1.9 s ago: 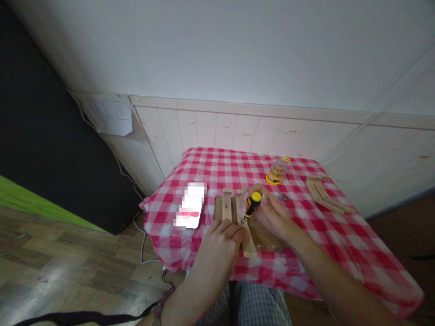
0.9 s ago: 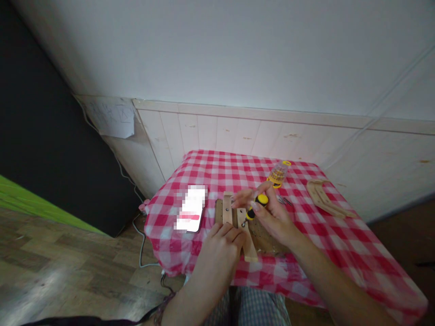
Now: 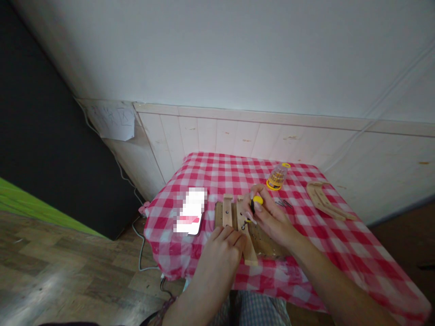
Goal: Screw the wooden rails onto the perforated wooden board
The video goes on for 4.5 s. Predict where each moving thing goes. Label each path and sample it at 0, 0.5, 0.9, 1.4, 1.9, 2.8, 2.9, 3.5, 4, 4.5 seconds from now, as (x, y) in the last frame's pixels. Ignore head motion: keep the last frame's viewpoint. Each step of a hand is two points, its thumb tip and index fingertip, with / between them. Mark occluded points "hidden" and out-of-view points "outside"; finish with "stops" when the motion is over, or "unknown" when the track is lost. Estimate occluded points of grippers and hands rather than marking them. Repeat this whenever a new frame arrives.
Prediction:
yellow and black screwdriver: (254, 206) (254, 211) (257, 207) (253, 210) (250, 215) (249, 213) (252, 212) (251, 208) (255, 203) (252, 210)
right hand: (257, 202)/(249, 200) (256, 208)/(250, 206) (266, 205)/(252, 202) (251, 206)/(253, 203) (256, 210)/(242, 214) (253, 212)/(244, 209) (251, 211)/(250, 206) (257, 201)/(243, 203) (257, 195)/(250, 199) (253, 208)/(249, 204)

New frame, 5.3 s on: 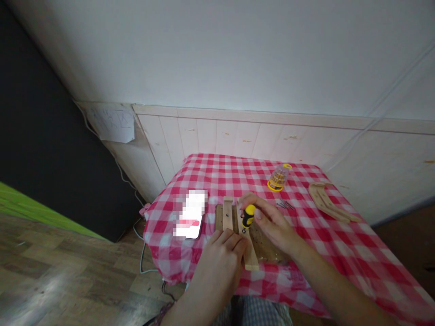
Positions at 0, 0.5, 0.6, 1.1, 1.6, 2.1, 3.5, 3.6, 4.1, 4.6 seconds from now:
yellow and black screwdriver: (248, 216) (262, 209) (257, 211) (248, 214) (251, 213) (250, 216) (246, 216) (246, 217) (245, 219) (253, 213)
right hand: (253, 212)/(240, 212) (251, 207)/(253, 202) (258, 211)/(249, 201) (254, 202)/(237, 214) (252, 207)/(251, 206) (254, 207)/(237, 210) (251, 203)/(230, 215) (249, 202)/(228, 219) (247, 216)/(241, 214) (260, 202)/(238, 208)

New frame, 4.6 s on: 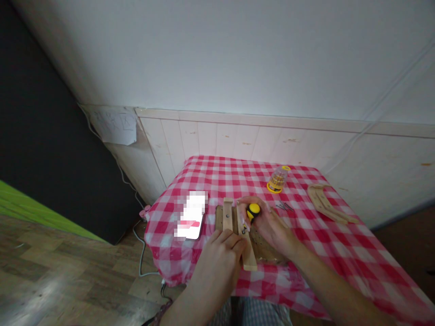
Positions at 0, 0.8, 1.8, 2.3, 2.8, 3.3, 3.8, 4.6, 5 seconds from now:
right hand: (259, 202)/(237, 209) (248, 216)/(249, 212) (248, 220)/(249, 214) (257, 203)/(237, 220) (249, 218)/(247, 214) (252, 206)/(231, 218) (245, 218)/(246, 213) (250, 217)/(242, 214) (257, 210)/(238, 212)

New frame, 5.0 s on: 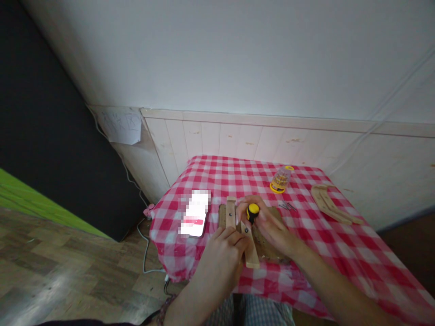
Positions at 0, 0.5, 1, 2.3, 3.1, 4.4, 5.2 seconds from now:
right hand: (260, 209)/(242, 210) (256, 210)/(241, 213) (251, 220)/(250, 212) (254, 211)/(247, 209) (256, 204)/(235, 213) (257, 209)/(245, 210) (256, 210)/(243, 212)

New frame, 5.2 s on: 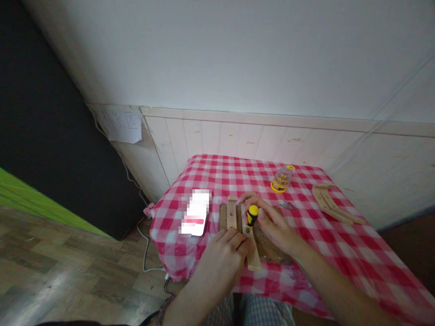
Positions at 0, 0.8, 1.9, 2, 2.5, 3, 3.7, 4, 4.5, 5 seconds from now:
right hand: (258, 209)/(244, 211) (255, 212)/(244, 210) (250, 217)/(255, 212) (250, 214)/(253, 213) (257, 200)/(239, 210) (252, 217)/(247, 213) (256, 208)/(241, 212) (251, 214)/(250, 213) (257, 204)/(238, 216) (250, 213)/(251, 212)

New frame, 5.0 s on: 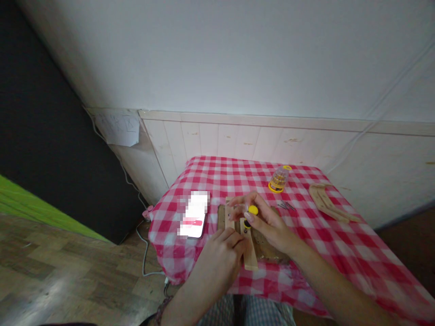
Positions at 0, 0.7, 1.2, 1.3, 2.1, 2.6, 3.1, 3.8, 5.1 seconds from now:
right hand: (246, 213)/(248, 212) (253, 212)/(238, 221) (248, 222)/(244, 217) (247, 224)/(244, 218) (251, 215)/(246, 213) (255, 206)/(238, 216) (249, 219)/(239, 218) (252, 204)/(237, 213) (249, 214)/(241, 213)

